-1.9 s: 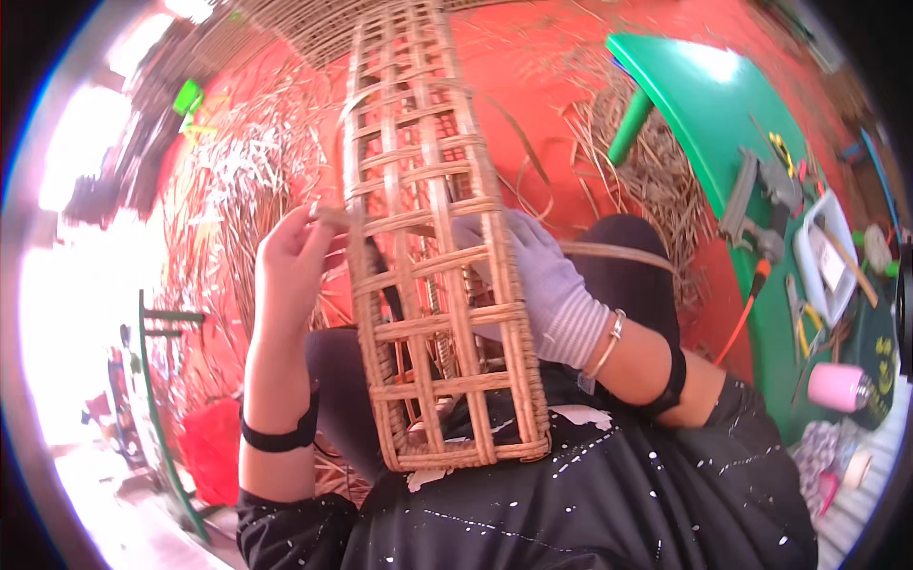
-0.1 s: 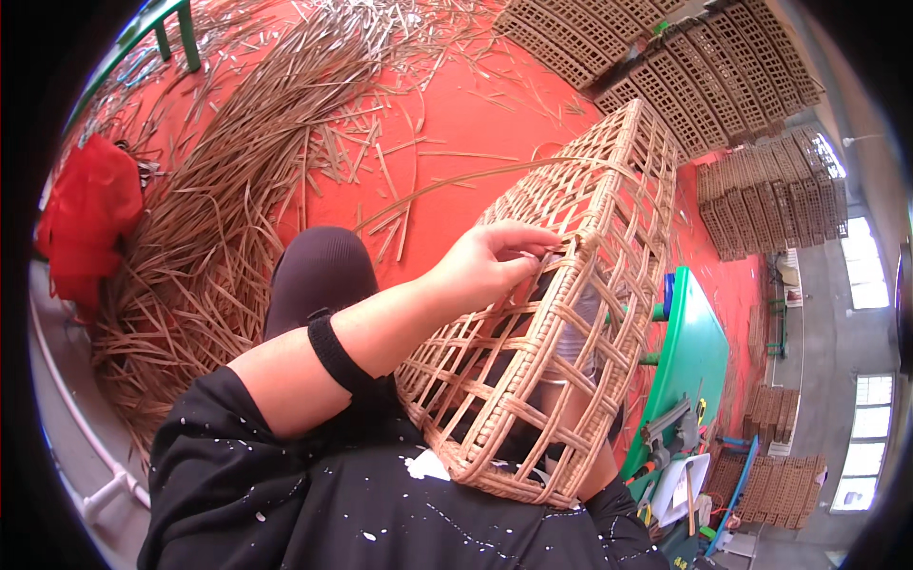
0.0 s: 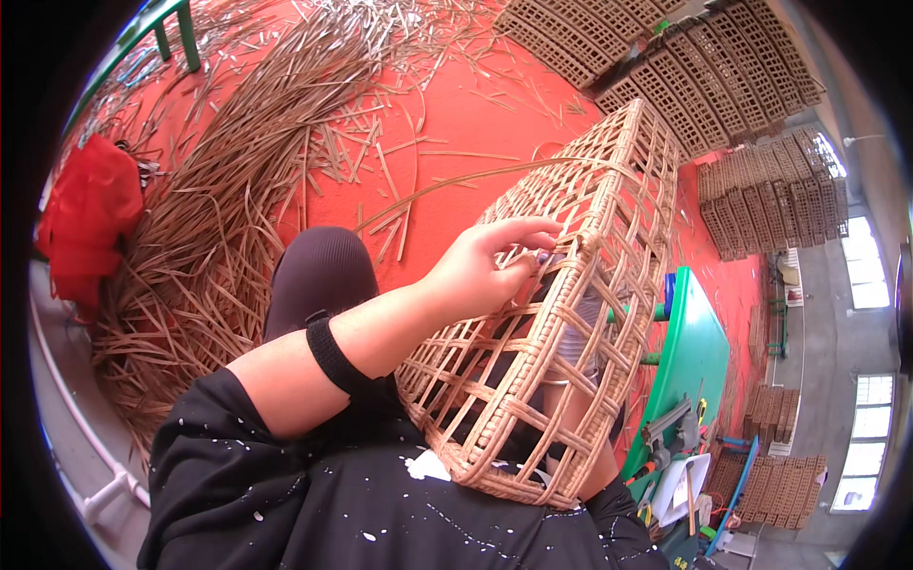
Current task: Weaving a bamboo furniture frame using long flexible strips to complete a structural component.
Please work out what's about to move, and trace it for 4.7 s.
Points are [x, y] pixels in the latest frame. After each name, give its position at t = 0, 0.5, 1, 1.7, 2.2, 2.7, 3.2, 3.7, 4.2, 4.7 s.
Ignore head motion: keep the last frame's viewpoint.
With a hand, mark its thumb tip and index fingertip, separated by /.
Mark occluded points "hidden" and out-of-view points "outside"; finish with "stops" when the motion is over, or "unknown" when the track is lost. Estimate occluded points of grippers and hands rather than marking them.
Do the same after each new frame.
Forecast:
woven rectangular lattice frame: [564, 292] [562, 293] [563, 293] [597, 324] [533, 288] [530, 278] [514, 263] [520, 261] stops
long flexible bamboo strip: hidden hidden hidden [583, 371] [550, 342] [497, 344] [489, 352] [489, 340] [481, 337] [481, 339]
left hand: [529, 263]/[553, 228] [525, 245]/[541, 217] [537, 263]/[552, 242] [515, 507]/[551, 479] [399, 439]/[424, 425] [441, 423]/[468, 307] [451, 435]/[451, 294] [462, 441]/[463, 296] [460, 449]/[457, 305] [469, 455]/[470, 308]
right hand: [553, 380]/[562, 357] [550, 375]/[557, 354] [538, 353]/[541, 336] [459, 293]/[450, 286] [456, 269]/[448, 274] [428, 255]/[424, 264] [427, 244]/[408, 244] [401, 254]/[389, 257] [396, 258]/[394, 275] [412, 271]/[412, 259]

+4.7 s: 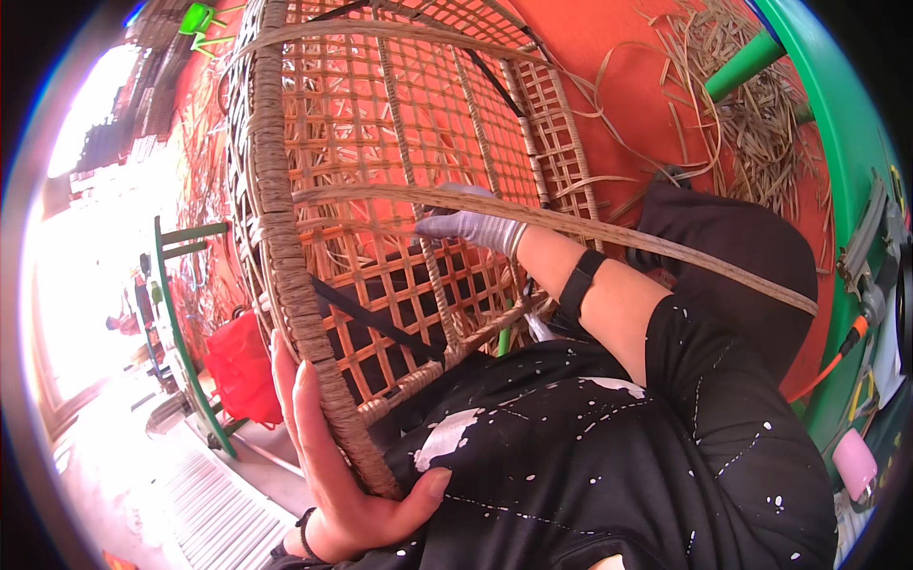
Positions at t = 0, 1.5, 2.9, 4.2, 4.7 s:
woven rectangular lattice frame: [385, 192] hidden [363, 200] [389, 153] [402, 149]
long flexible bamboo strip: [564, 222] [563, 213] [575, 223] [535, 137] [543, 144]
right hand: [421, 228]/[426, 209] [412, 201]/[411, 210] [439, 215]/[436, 220] [488, 198]/[496, 201] [494, 199]/[508, 194]

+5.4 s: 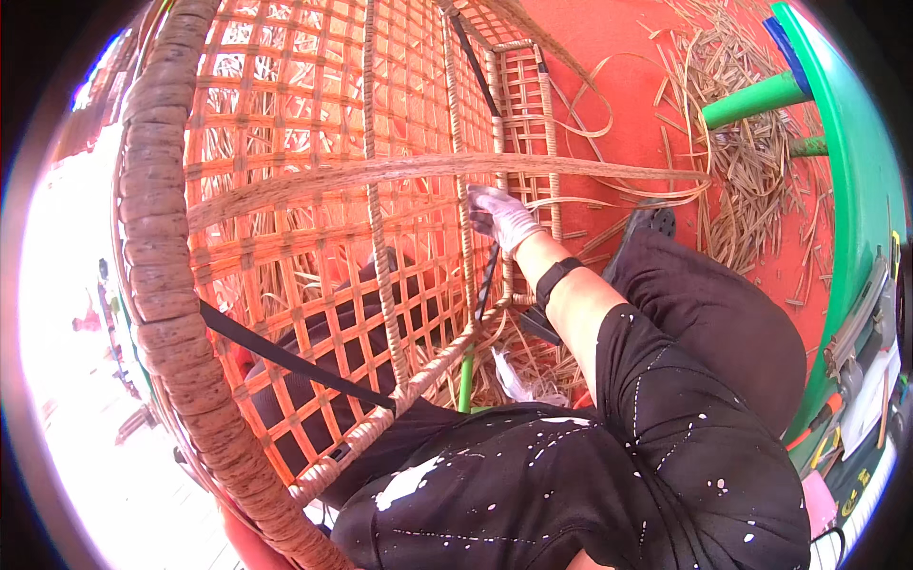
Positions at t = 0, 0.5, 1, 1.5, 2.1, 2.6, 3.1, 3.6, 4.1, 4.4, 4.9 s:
woven rectangular lattice frame: [335, 228] [338, 233] [346, 226] [335, 235] [332, 250] [341, 240] [342, 237] [332, 249] [333, 246] [329, 246] [333, 239]
long flexible bamboo strip: [506, 162] [505, 164] [484, 207] [448, 239] [461, 206] [432, 194] [434, 180] [472, 118] [433, 206] [458, 204] [449, 183]
left hand: outside outside/[332, 559] outside/[344, 559] outside/[331, 558] outside/[343, 566] outside/[371, 563] outside/[363, 562] outside/[361, 559] outside/[361, 565] outside/[361, 567] outside/[366, 561]
right hand: [474, 196]/[471, 190] [468, 211]/[472, 210] [581, 219]/[587, 220] [469, 208]/[470, 188] [509, 212]/[519, 208] [485, 202]/[483, 181] [465, 205]/[462, 189] [592, 214]/[596, 212] [472, 226]/[470, 206] [532, 187]/[563, 187] [471, 230]/[471, 218]

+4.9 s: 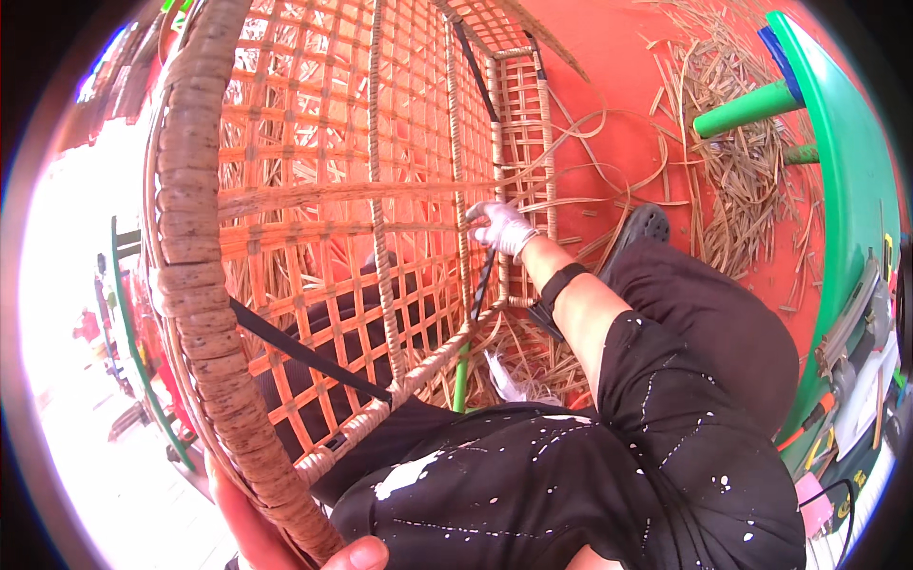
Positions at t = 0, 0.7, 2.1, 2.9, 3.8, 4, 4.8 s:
woven rectangular lattice frame: [345, 221] [350, 224] [352, 221] [331, 235] [346, 221] [347, 224] [337, 235]
long flexible bamboo strip: [449, 185] [463, 175] [469, 151] [458, 143] [470, 82] [469, 97] [467, 187]
right hand: [470, 232]/[470, 220] [474, 251]/[475, 240] [464, 219]/[470, 209] [516, 213]/[519, 200] [491, 210]/[491, 198] [469, 214]/[470, 193] [614, 228]/[619, 230]

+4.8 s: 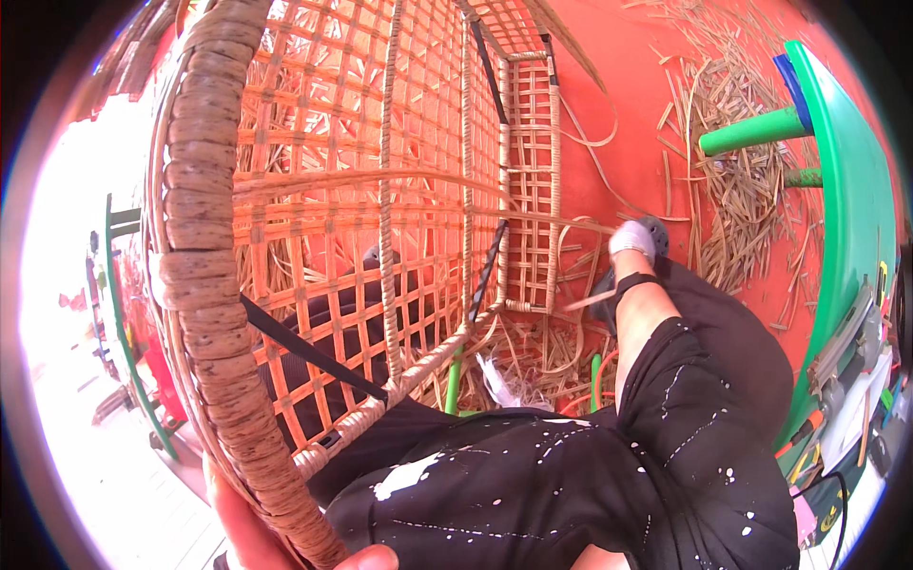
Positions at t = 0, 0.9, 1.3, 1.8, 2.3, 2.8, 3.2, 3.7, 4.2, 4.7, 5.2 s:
woven rectangular lattice frame: [354, 221] [364, 205] [364, 204] [365, 205] [364, 209] [337, 210] [370, 103] [441, 88] [429, 133] [423, 214] [423, 214]
long flexible bamboo strip: [471, 185] [443, 193] [444, 190] [440, 193] [435, 207] [451, 204] hidden hidden hidden hidden hidden
long flexible bamboo strip: [564, 36] [564, 36] [564, 36] [564, 36] [564, 36] [564, 36] [564, 36] [564, 36] outside hidden hidden
left hand: outside/[373, 547] outside/[361, 545] outside/[360, 541] outside/[373, 550] outside/[382, 546] outside/[385, 538] outside/[512, 569] outside outside unknown
right hand: [615, 236]/[620, 239] [478, 228]/[479, 225] [473, 229]/[477, 217] [478, 215]/[485, 216] [481, 214]/[494, 218] [501, 211]/[524, 198] outside/[414, 54] [509, 245]/[472, 213] outside/[660, 65] unknown

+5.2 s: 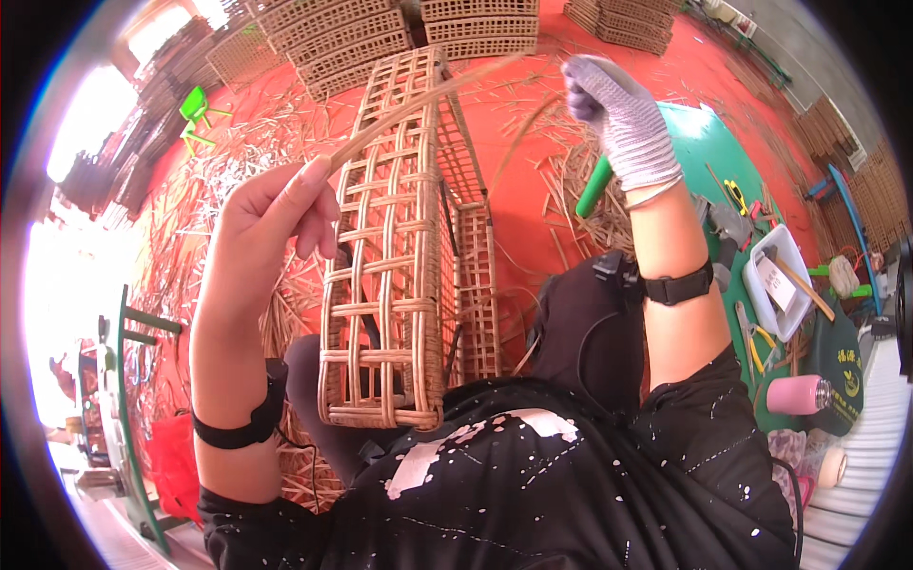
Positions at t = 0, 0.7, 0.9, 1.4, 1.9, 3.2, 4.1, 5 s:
woven rectangular lattice frame: [404, 228] [404, 228] [404, 228] [404, 228] [404, 228] [404, 228] [404, 228] [420, 206]
long flexible bamboo strip: [464, 80] [418, 126] [399, 177] [405, 110] [415, 134] [412, 251] [457, 206] [487, 129]
left hand: [328, 170]/[340, 215] [250, 228]/[260, 259] [306, 229]/[301, 251] [224, 250]/[230, 276] [252, 260]/[260, 279] [372, 269]/[367, 271] [338, 243]/[344, 244] [391, 129]/[358, 120]
right hand: [572, 79]/[560, 79] [577, 75]/[579, 84] [424, 129]/[417, 113] [557, 78]/[563, 78] [556, 91]/[554, 97] [404, 261]/[385, 234] [521, 153]/[506, 125] [497, 121]/[499, 129]

